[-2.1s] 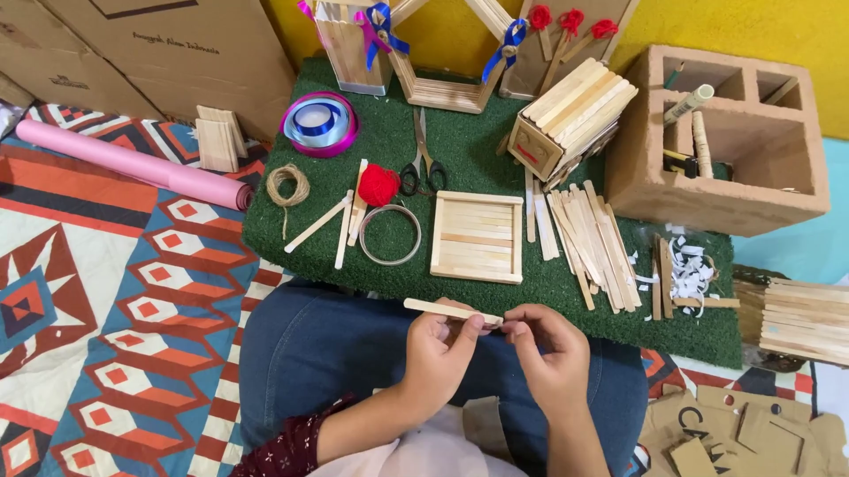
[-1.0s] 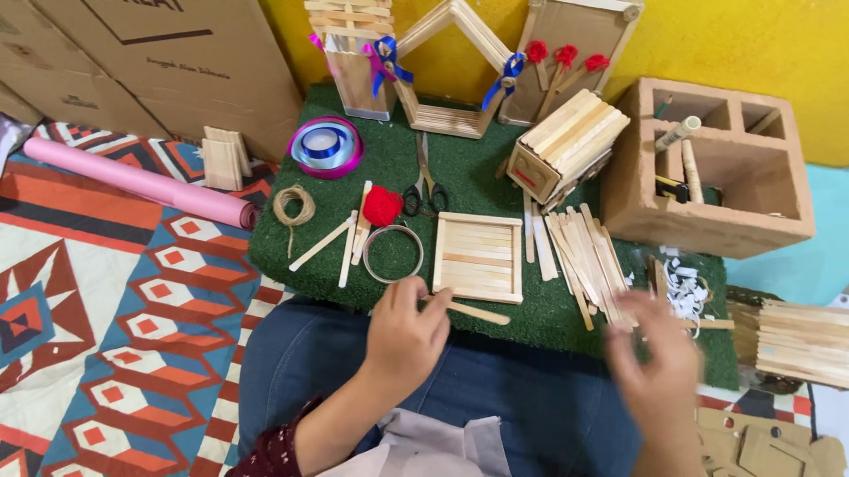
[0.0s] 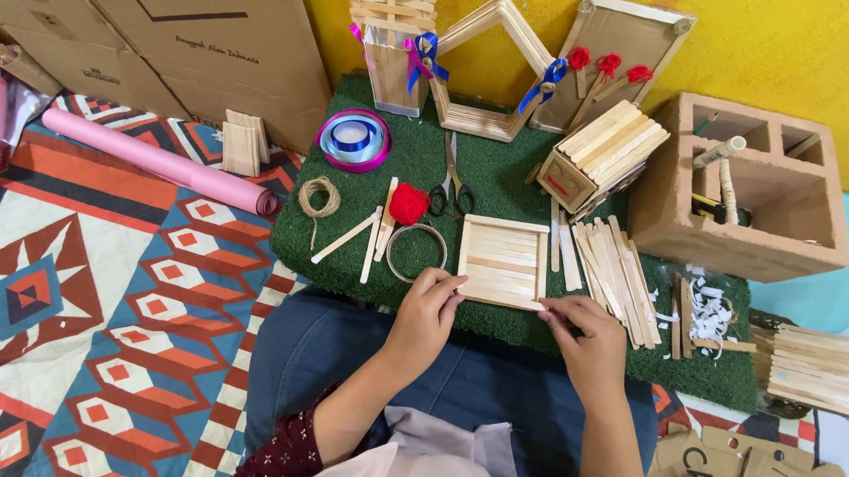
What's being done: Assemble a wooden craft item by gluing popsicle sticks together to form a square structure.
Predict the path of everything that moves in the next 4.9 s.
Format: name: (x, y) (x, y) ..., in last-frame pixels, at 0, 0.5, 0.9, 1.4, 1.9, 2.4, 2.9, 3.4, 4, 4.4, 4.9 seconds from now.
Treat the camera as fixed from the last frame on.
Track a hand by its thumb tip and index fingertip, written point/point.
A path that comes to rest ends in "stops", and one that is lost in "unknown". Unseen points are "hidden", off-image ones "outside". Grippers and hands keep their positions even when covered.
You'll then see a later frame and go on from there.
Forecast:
wooden popsicle stick: (500, 299) (501, 300) (504, 300) (503, 299) (503, 299) (513, 286) (509, 287) (512, 286) (508, 291) (508, 305) (492, 313)
left hand: (458, 295)/(467, 275) (458, 298)/(467, 288) (454, 297)/(464, 289) (460, 292)/(467, 293) (463, 298)/(467, 295) (478, 290)/(477, 268) (473, 279)/(474, 268) (467, 280)/(464, 267) (458, 275)/(459, 275) (468, 297)/(468, 287) (459, 301)/(461, 300)
right hand: (544, 315)/(540, 303) (544, 313)/(540, 298) (541, 317)/(546, 288) (542, 309)/(542, 301) (539, 314)/(545, 293) (563, 295)/(561, 280) (556, 292)/(555, 281) (557, 297)/(567, 281) (549, 301)/(555, 296) (546, 320)/(545, 301) (536, 319)/(530, 313)

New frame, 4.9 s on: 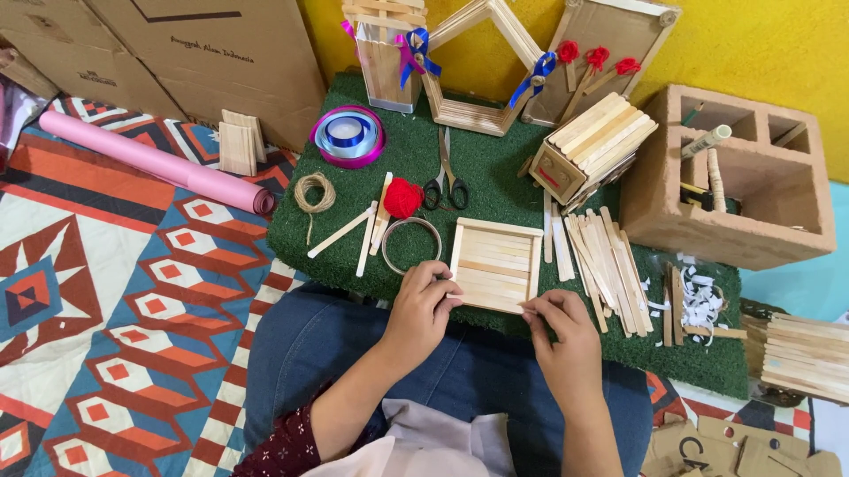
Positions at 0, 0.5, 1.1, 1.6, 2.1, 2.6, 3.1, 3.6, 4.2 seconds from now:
wooden popsicle stick: (340, 233) (340, 233) (340, 233) (341, 215) (481, 377) (489, 354) (482, 356) stops
left hand: (455, 294)/(457, 293) (454, 299)/(459, 289) (415, 274)/(421, 251) (332, 232)/(333, 227) (473, 385)/(479, 381) (497, 358)/(499, 346) (492, 359)/(499, 353) (487, 361)/(494, 360) (487, 363)/(493, 358)
right hand: (532, 311)/(525, 305) (530, 318)/(524, 311) (546, 324)/(557, 291) (557, 323)/(557, 302) (493, 354)/(488, 355) (527, 337)/(520, 332) (509, 344)/(505, 335) (499, 352)/(500, 341) (500, 352)/(501, 344)

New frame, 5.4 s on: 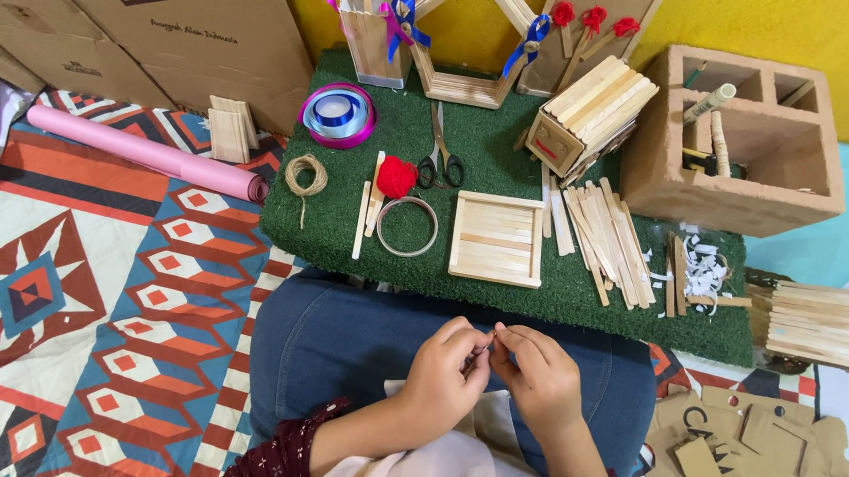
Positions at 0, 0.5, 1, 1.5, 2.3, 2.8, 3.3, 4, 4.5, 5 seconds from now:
wooden popsicle stick: (478, 352) (478, 349) (484, 352) (486, 350) (452, 342) (452, 339) (463, 324) (462, 321) (465, 326) (459, 319)
left hand: (483, 353)/(486, 352) (484, 348)/(483, 349) (489, 356)/(492, 355) (492, 356)/(496, 350) (459, 333)/(456, 307) (458, 331)/(451, 301) (467, 318)/(444, 290) (492, 342)/(490, 349) stops
right hand: (497, 340)/(498, 332) (502, 342)/(502, 340) (505, 339)/(503, 347) (506, 340)/(504, 343) (755, 307)/(737, 302) (735, 312)/(725, 302) (498, 366)/(495, 351) (501, 348)/(502, 342) stops

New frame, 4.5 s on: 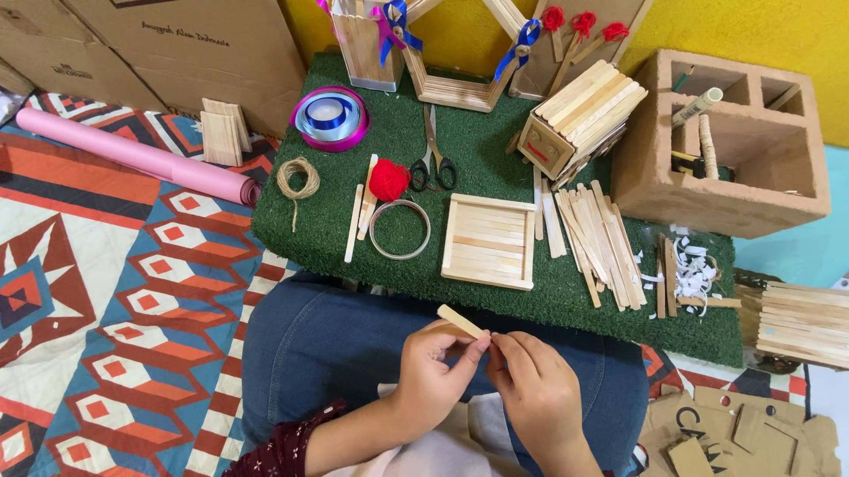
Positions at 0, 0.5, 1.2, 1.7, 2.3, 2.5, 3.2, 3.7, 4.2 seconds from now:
wooden popsicle stick: (463, 323) (457, 316) (459, 341) (464, 355) (460, 359) (459, 362) (446, 339) (447, 341) (436, 303)
left hand: (485, 339)/(488, 343) (484, 337)/(485, 347) (487, 343)/(491, 347) (490, 347)/(494, 344) (486, 346)/(490, 344) (489, 350)/(491, 348) (481, 344)/(487, 353) (483, 344)/(485, 353) (457, 313)/(462, 317)
right hand: (495, 348)/(497, 339) (500, 346)/(494, 340) (500, 345)/(502, 348) (500, 344)/(501, 340) (500, 346)/(497, 339) (498, 349)/(500, 343) (501, 353)/(497, 355) (508, 349)/(505, 348) (728, 313)/(729, 310)

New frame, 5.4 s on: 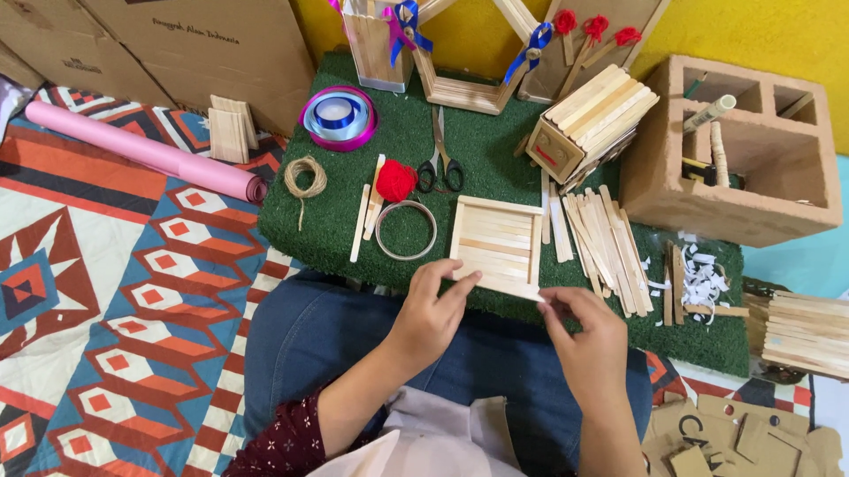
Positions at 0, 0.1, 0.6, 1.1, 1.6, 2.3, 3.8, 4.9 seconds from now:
left hand: (462, 290)/(476, 272) (463, 287)/(470, 265) (453, 287)/(454, 268) (449, 284)/(454, 276) (451, 285)/(455, 280) (450, 279)/(453, 276) stops
right hand: (543, 305)/(540, 296) (543, 301)/(543, 294) (532, 302)/(532, 291) (533, 306)/(532, 292) (531, 305)/(530, 290) (533, 305)/(532, 288) (533, 296)/(530, 284) (542, 284)/(531, 283)

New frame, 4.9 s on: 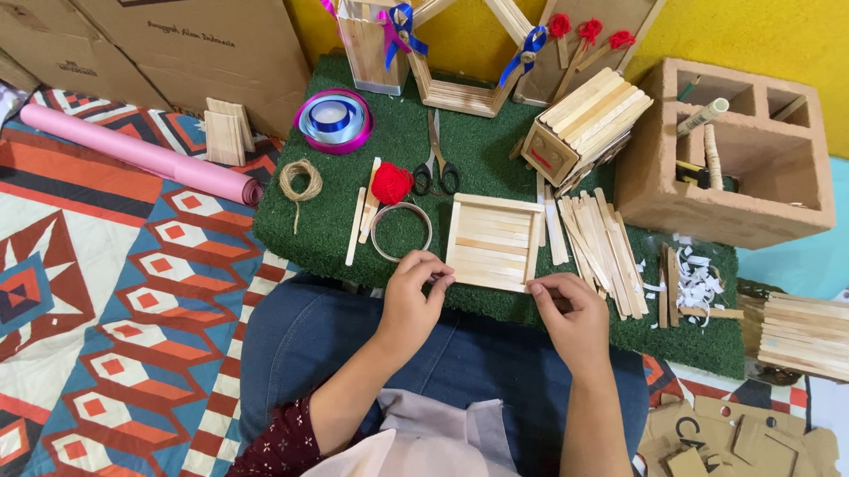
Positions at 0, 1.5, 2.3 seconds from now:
square popsicle stick tray: (494, 242) (479, 260) (454, 242)
left hand: (447, 275)/(451, 272) (309, 346)/(294, 324) (290, 290)/(284, 287)
right hand: (539, 284)/(529, 282) (519, 299)/(518, 266) (607, 362)/(640, 347)

